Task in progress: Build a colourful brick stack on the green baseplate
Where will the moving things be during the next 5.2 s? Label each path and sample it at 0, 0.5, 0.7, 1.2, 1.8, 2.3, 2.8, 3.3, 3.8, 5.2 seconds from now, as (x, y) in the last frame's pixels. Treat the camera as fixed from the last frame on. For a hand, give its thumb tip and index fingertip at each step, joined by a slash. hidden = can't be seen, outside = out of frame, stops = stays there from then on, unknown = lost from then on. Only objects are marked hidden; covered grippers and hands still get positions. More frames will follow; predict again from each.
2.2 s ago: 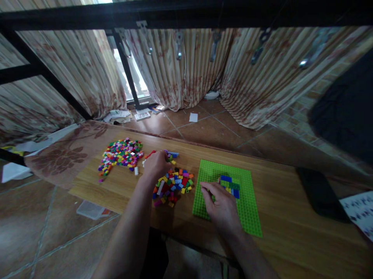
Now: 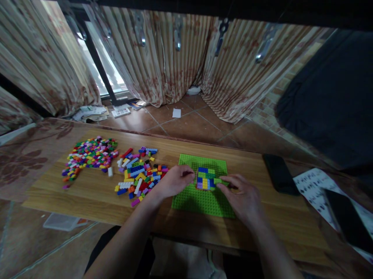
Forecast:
lime green brick: (217, 181) (213, 181) (213, 180) (212, 181) (176, 189) (160, 194) stops
red square brick: hidden hidden hidden hidden hidden hidden hidden (193, 183) (219, 183) (213, 182)
left hand: (195, 176)/(195, 182) (198, 173)/(199, 174) (200, 176)/(201, 175) (199, 177)/(201, 176) (150, 174)/(152, 177) (135, 193)/(143, 191) (144, 186)/(144, 185) (190, 182)/(189, 192) (205, 180)/(201, 191) (200, 176)/(200, 170)
right hand: (218, 183)/(217, 180) (214, 183)/(214, 177) (214, 183)/(214, 178) (215, 182)/(215, 180) (180, 192)/(178, 190) (164, 195)/(161, 195) (165, 193)/(161, 189) (191, 188)/(189, 178) (215, 188)/(215, 182) (213, 180)/(214, 174)

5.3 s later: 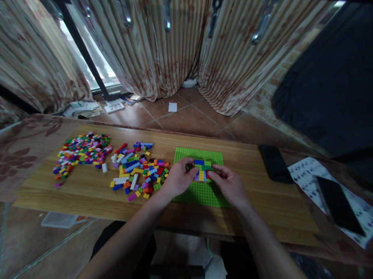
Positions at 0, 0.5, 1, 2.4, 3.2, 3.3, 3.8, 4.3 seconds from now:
lime green brick: (157, 187) (157, 187) (157, 187) (158, 188) (197, 165) (204, 164) (201, 173) (203, 172)
left hand: (196, 169)/(196, 164) (196, 169)/(195, 163) (196, 167)/(196, 163) (130, 138)/(131, 137) (157, 149)/(158, 148) (164, 152)/(166, 151) (191, 169)/(193, 166) (193, 171)/(194, 165)
right hand: (208, 172)/(210, 166) (207, 172)/(210, 169) (215, 166)/(216, 168) (161, 191)/(156, 190) (198, 169)/(197, 164) (203, 169)/(204, 165) (198, 177)/(201, 173) (203, 173)/(205, 172)

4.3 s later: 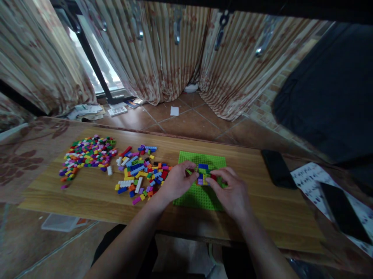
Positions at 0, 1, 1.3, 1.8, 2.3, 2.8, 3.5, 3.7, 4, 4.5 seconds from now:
left hand: (197, 174)/(198, 169) (200, 175)/(199, 164) (204, 177)/(199, 164) (207, 181)/(201, 165) (200, 173)/(195, 159) (168, 150)/(166, 145) (147, 144)/(145, 141) (142, 143)/(141, 140) (139, 144)/(138, 140) (136, 144)/(136, 141)
right hand: (208, 177)/(209, 176) (210, 176)/(213, 172) (208, 176)/(211, 173) (207, 176)/(211, 171) (221, 166)/(219, 173) (225, 165)/(220, 165) (186, 184)/(181, 182) (169, 193)/(161, 191) (156, 199)/(149, 189) (162, 192)/(157, 185)

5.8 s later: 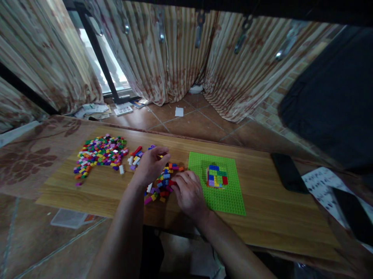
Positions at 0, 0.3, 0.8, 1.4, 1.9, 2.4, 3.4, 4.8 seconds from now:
red rectangular brick: (171, 183) (199, 176) (213, 176) (214, 177) hidden hidden (213, 177) (213, 177)
left hand: (171, 156)/(172, 153) (182, 158)/(183, 156) (208, 175)/(209, 169) (213, 177)/(209, 166) (214, 177)/(209, 166) (213, 177)/(210, 165) (190, 155)/(188, 152) (153, 145)/(152, 143)
right hand: (172, 184)/(170, 183) (200, 178)/(197, 175) (214, 179)/(212, 176) (228, 172)/(227, 169) (216, 174)/(225, 165) (216, 174)/(220, 164) (218, 176)/(223, 169) (169, 193)/(168, 193)

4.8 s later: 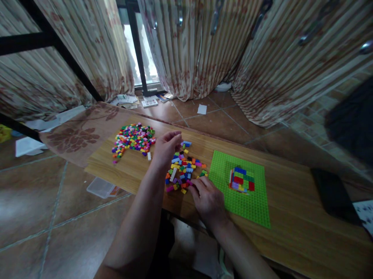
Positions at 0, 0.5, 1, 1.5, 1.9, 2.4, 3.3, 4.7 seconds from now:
small pink brick: (188, 183) (197, 181) (207, 177) (208, 176) (210, 175) (220, 170) (225, 169) (225, 174)
left hand: (184, 136)/(182, 134) (197, 144)/(195, 141) (210, 152)/(209, 152) (210, 154)/(209, 153) (212, 154)/(209, 153) (220, 167)/(218, 170) (228, 183)/(227, 188) (230, 174)/(220, 180)
right hand: (190, 185)/(189, 185) (200, 184)/(196, 183) (212, 180)/(205, 177) (213, 180)/(206, 176) (214, 178)/(208, 175) (225, 173)/(220, 170) (233, 172)/(226, 169) (255, 171)/(248, 167)

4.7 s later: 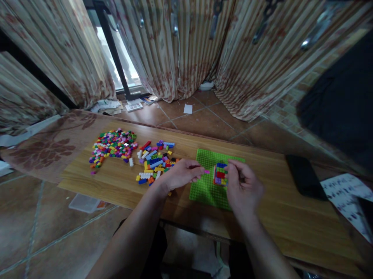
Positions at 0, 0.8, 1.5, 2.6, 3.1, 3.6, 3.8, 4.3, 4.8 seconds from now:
small pink brick: (206, 171) (214, 175) (219, 177) stops
left hand: (209, 171)/(202, 178) (219, 176)/(209, 184) (221, 176)/(211, 185) (221, 173)/(210, 183) (192, 141)/(192, 150) (163, 131)/(166, 139) (156, 132)/(160, 139) (158, 134)/(160, 139) (157, 135)/(159, 139)
right hand: (231, 165)/(226, 162) (252, 161)/(245, 159) (246, 163)/(240, 161) (230, 170)/(232, 163) (236, 169)/(231, 168) (194, 188)/(187, 185) (194, 183)/(188, 176) (186, 182)/(178, 178) (184, 184)/(176, 180)

